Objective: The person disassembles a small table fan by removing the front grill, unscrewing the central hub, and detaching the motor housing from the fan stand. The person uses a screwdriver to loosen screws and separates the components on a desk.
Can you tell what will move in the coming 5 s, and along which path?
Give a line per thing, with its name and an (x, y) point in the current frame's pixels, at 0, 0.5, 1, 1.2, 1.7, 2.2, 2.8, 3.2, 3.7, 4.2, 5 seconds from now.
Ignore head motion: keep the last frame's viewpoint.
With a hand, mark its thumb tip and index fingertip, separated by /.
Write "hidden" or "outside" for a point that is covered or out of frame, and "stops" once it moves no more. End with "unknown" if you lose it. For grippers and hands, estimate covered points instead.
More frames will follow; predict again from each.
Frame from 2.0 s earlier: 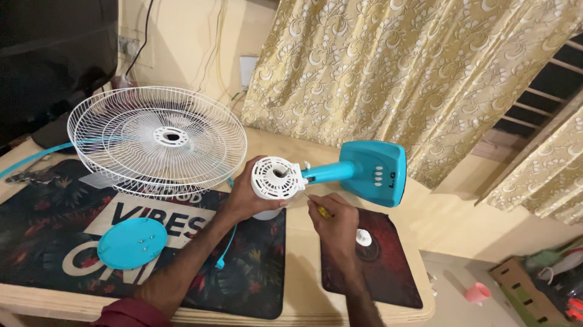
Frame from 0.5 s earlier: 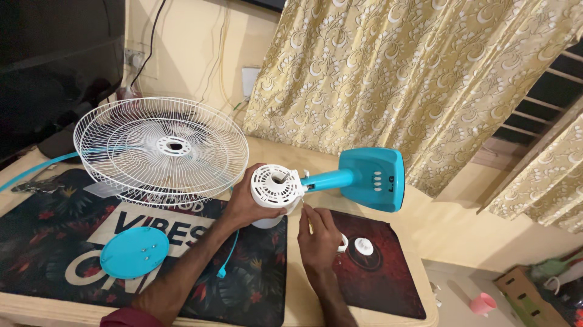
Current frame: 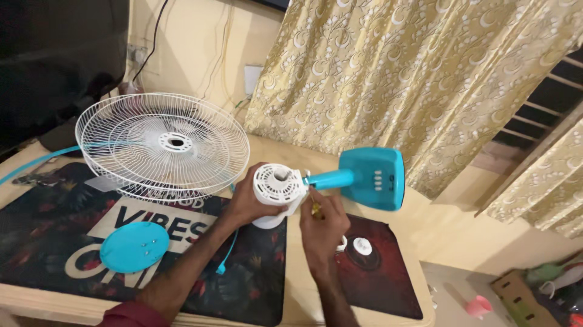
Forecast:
teal fan stand with white motor housing: (322, 181) (321, 180) (321, 179) (321, 179) (321, 180) (322, 182) (325, 181) (324, 181) (306, 177) (311, 177) (312, 176)
yellow-handled screwdriver: (314, 205) (313, 214) (313, 213) (312, 214) (314, 212) (314, 204) (316, 188) (321, 188) (290, 229) (282, 224) (273, 220)
left hand: (287, 208)/(270, 165) (285, 206)/(267, 164) (284, 205)/(267, 162) (285, 206)/(268, 163) (286, 206)/(268, 164) (284, 211)/(269, 164) (286, 211)/(272, 167) (285, 212)/(269, 167) (285, 194)/(255, 167) (288, 199)/(258, 170) (290, 198)/(256, 170)
right hand: (309, 200)/(312, 189) (305, 204)/(309, 198) (305, 205)/(309, 198) (307, 205)/(310, 198) (307, 204)/(309, 199) (309, 197)/(312, 188) (305, 189)/(309, 194) (312, 182)/(313, 178) (281, 221)/(287, 214) (275, 217)/(279, 215) (269, 215)/(273, 218)

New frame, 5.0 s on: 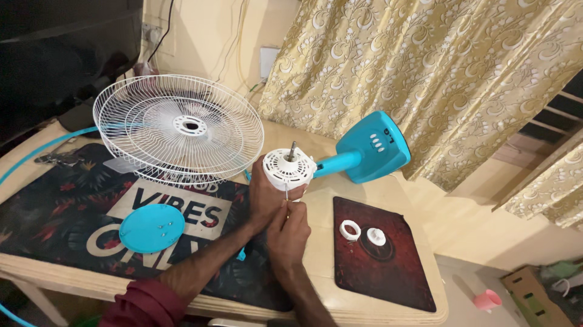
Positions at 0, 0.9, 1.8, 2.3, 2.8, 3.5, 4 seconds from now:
yellow-handled screwdriver: (287, 208) hidden (294, 180) (291, 178) (299, 163) (332, 196) (333, 185)
left hand: (305, 186)/(272, 156) (301, 186)/(273, 157) (304, 192)/(272, 158) (306, 198)/(275, 158) (305, 199)/(278, 157) (307, 189)/(269, 158) (310, 200)/(275, 163)
right hand: (283, 203)/(288, 206) (299, 193)/(300, 198) (292, 178)/(297, 170) (291, 186)/(292, 174) (289, 184)/(296, 164) (320, 191)/(317, 195) (325, 179)/(315, 182)

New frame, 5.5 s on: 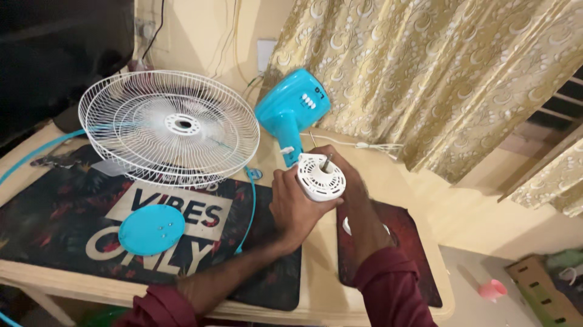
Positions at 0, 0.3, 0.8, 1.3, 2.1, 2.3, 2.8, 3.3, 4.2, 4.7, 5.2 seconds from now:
teal fan stand with white motor housing: (291, 147) (294, 146) (305, 152) (303, 148) (304, 147) (305, 146) (305, 147) stops
yellow-handled screwdriver: (313, 142) (319, 139) (388, 164) (350, 233) (340, 229) (340, 229) (333, 223) (334, 215) (349, 198) (345, 191) (341, 185)
left hand: (340, 201)/(297, 165) (348, 207)/(306, 171) (350, 212)/(330, 166) (352, 209)/(316, 159) (352, 208)/(316, 158) (351, 209)/(316, 158) (351, 210)/(316, 159) (352, 210)/(315, 159) stops
right hand: (319, 159)/(309, 155) (319, 180)/(316, 162) (381, 160)/(375, 169) (347, 232)/(355, 224) (337, 230)/(344, 226) (336, 230)/(344, 227) (326, 226)/(331, 231) (326, 222)/(328, 227) (343, 197)/(350, 197) (344, 187)/(353, 186) (337, 182)/(345, 182)

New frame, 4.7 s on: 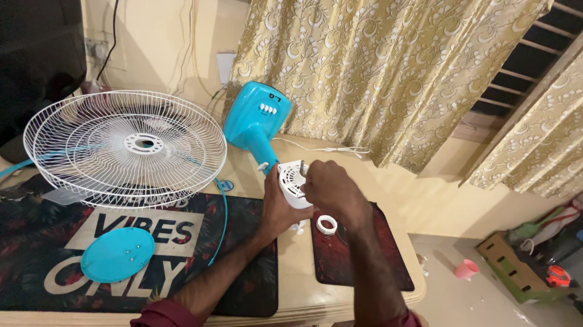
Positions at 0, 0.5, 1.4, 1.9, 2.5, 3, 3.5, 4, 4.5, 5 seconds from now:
yellow-handled screwdriver: (308, 192) (304, 186) (323, 159) (322, 166) (326, 166) (327, 174) (325, 185) (323, 185) (322, 172) hidden
left hand: (315, 209)/(275, 164) (315, 210)/(274, 164) (314, 212)/(274, 164) (312, 216)/(272, 165) (310, 216)/(270, 165) (309, 211)/(279, 172) (292, 209)/(267, 167) (298, 207)/(264, 167) (290, 204)/(255, 165) (284, 204)/(253, 163)
right hand: (307, 188)/(316, 187) (299, 184)/(308, 184) (305, 183)/(317, 162) (294, 209)/(320, 174) (293, 206)/(319, 175) (280, 200)/(320, 178) (293, 189)/(315, 181) (283, 198)/(312, 177) (314, 166)/(310, 168) (287, 164)/(276, 163)

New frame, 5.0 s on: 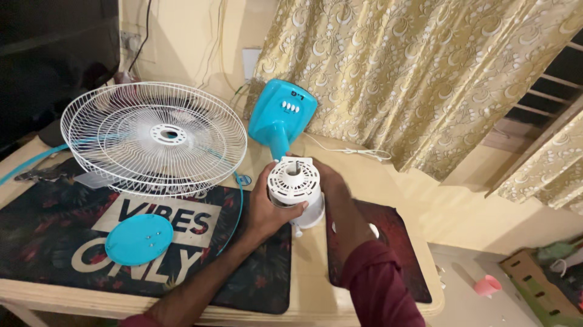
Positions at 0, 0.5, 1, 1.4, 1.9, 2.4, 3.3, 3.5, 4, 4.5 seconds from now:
teal fan stand with white motor housing: (281, 148) (310, 163) (331, 167) (335, 175) (338, 175) (336, 175) stops
yellow-handled screwdriver: hidden hidden hidden (321, 195) (325, 193) (343, 182) (322, 207) (321, 206) (318, 206) (320, 192)
left hand: (305, 204)/(275, 162) (289, 208)/(281, 162) (279, 191)/(271, 156) (293, 196)/(275, 158) (293, 199)/(284, 152) (288, 193)/(277, 146) (292, 196)/(276, 152) (293, 197)/(276, 152) (292, 196)/(266, 146) (291, 195)/(269, 148)
right hand: (308, 165)/(297, 163) (304, 160)/(298, 163) (322, 164)/(318, 166) (323, 172)/(317, 173) (326, 173)/(324, 172) (326, 174)/(327, 177) (316, 201)/(319, 198) (316, 200)/(317, 198) (314, 199)/(317, 198) (315, 190)/(318, 192)

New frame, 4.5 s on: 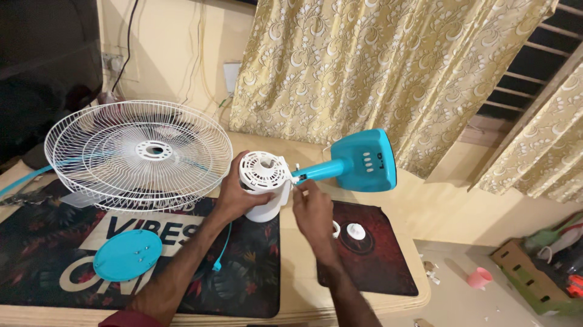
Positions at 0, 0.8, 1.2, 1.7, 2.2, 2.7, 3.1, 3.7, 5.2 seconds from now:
yellow-handled screwdriver: (300, 190) (297, 179) (295, 179) (295, 181) (296, 182) (308, 162) (315, 169) (315, 176) (318, 186)
right hand: (294, 188)/(298, 189) (305, 179)/(302, 179) (304, 176)/(303, 173) (293, 169)/(294, 170) (299, 175)/(299, 173) (294, 165)/(298, 169) (296, 180)/(296, 181) (294, 179)/(297, 180) (294, 189)/(294, 184)

